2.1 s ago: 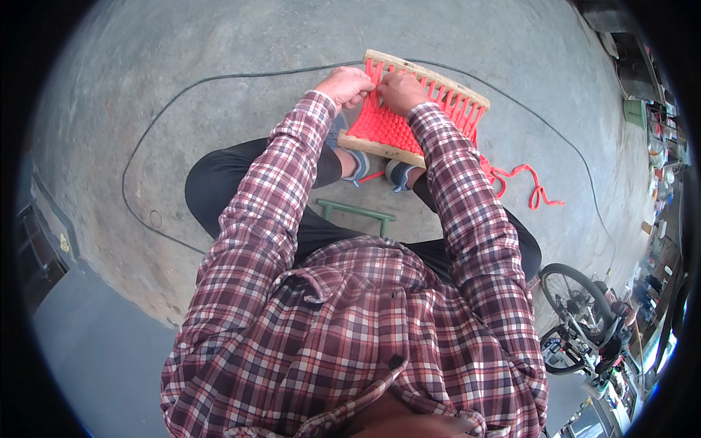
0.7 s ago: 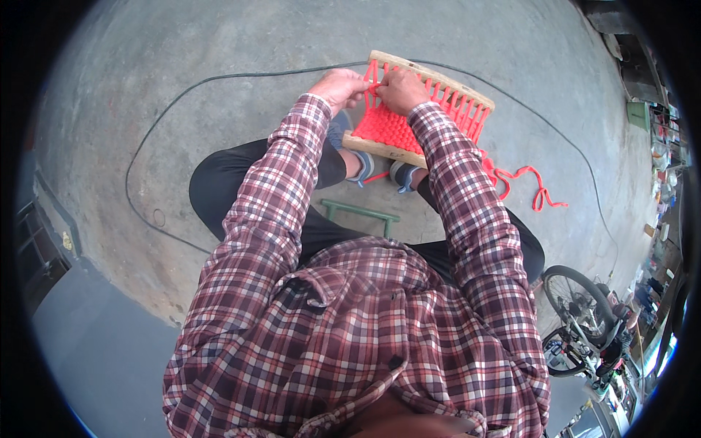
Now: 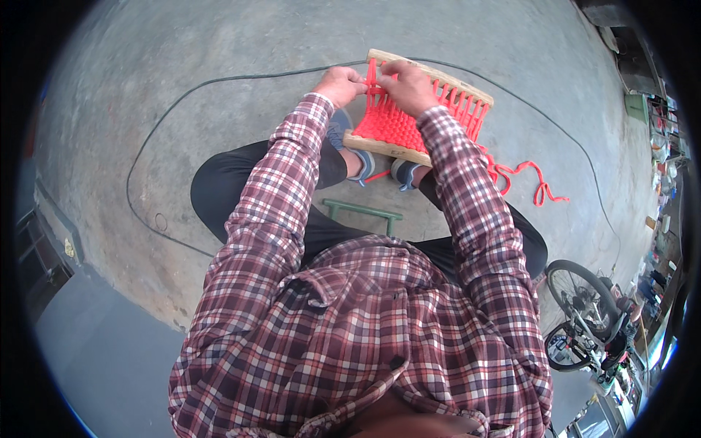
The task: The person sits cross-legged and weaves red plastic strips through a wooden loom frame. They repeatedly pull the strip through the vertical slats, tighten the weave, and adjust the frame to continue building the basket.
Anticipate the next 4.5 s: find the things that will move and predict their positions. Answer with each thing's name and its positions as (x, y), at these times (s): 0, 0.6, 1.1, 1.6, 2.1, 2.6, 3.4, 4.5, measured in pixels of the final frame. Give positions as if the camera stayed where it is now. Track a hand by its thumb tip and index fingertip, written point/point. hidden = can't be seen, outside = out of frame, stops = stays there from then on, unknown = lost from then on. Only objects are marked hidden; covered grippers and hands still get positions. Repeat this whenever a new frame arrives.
wooden frame with red weave: (416, 113) (408, 111) (400, 105) (391, 103) (392, 102) (401, 102) stops
long red weaving strip: (502, 172) (312, 90) (309, 96) (471, 145) (466, 134) (264, 75) (291, 72) (247, 74)
left hand: (364, 86)/(362, 87) (269, 88)/(267, 88) (276, 85)/(272, 82) (327, 83)/(328, 76) (308, 81)/(301, 87) (199, 88)/(195, 86) (249, 61)/(249, 59) (171, 68)/(166, 69)
right hand: (387, 77)/(392, 71) (461, 132)/(455, 135) (453, 124)/(452, 130) (446, 122)/(444, 125) (447, 120)/(446, 122) (455, 120)/(454, 126) (461, 123)/(461, 124) (457, 121)/(456, 129)

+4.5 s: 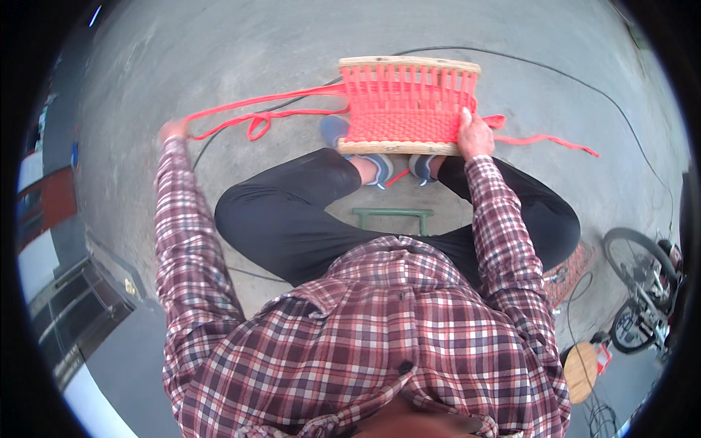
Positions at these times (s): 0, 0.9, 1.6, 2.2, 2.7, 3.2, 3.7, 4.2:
long red weaving strip: (259, 115) (247, 118) (245, 115) (248, 119) (240, 121) (240, 119) (233, 123) (265, 116)
left hand: (186, 122)/(182, 124) (203, 101)/(199, 96) (180, 110)/(181, 110) (323, 87)/(328, 85) (217, 115)/(205, 108) (303, 99)/(309, 101) (297, 100)/(293, 87) (270, 94)/(273, 99)

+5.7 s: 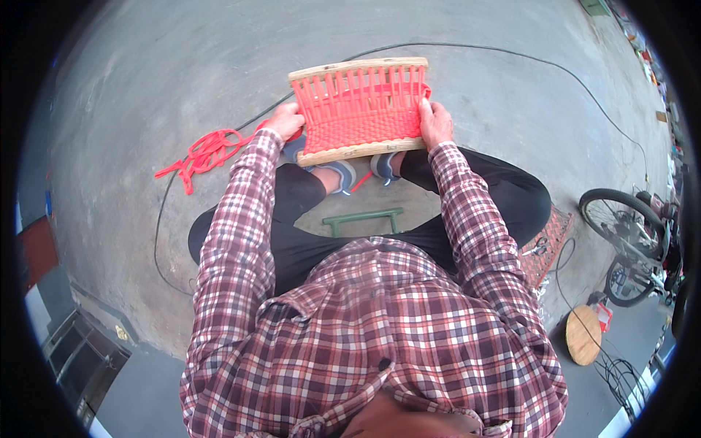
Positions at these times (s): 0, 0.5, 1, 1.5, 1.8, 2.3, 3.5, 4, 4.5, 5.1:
long red weaving strip: (212, 150) (208, 150) (204, 151) (201, 149) (206, 149) (206, 153) (204, 151) (206, 153) (197, 159) (198, 155)
left hand: (306, 116)/(310, 111) (291, 109)/(290, 110) (267, 126)/(264, 136) (292, 125)/(289, 111) (305, 116)/(309, 114) (295, 125)/(294, 127) (297, 119)/(297, 122) (272, 134)/(269, 137) (299, 127)/(304, 120) (294, 124)/(294, 127)
right hand: (424, 102)/(428, 104) (429, 91)/(429, 86) (425, 100)/(429, 105) (424, 96)/(421, 93) (426, 94)/(425, 95) (424, 98)/(427, 104) (416, 103)/(414, 102) (420, 112)/(420, 112) (418, 106)/(414, 105) (425, 102)/(425, 104)

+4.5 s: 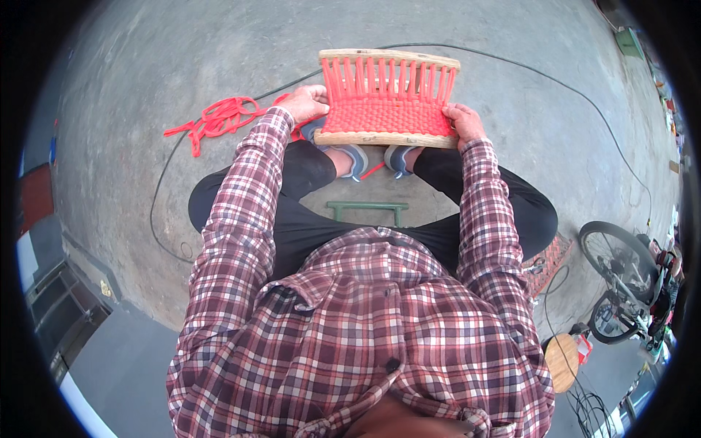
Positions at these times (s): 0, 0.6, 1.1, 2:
left hand: (328, 106)/(333, 100) (323, 102)/(323, 105) (315, 109)/(316, 113) (388, 148)/(396, 95)
right hand: (444, 108)/(440, 106) (450, 105)/(450, 107) (449, 111)/(450, 115) (412, 144)/(409, 95)

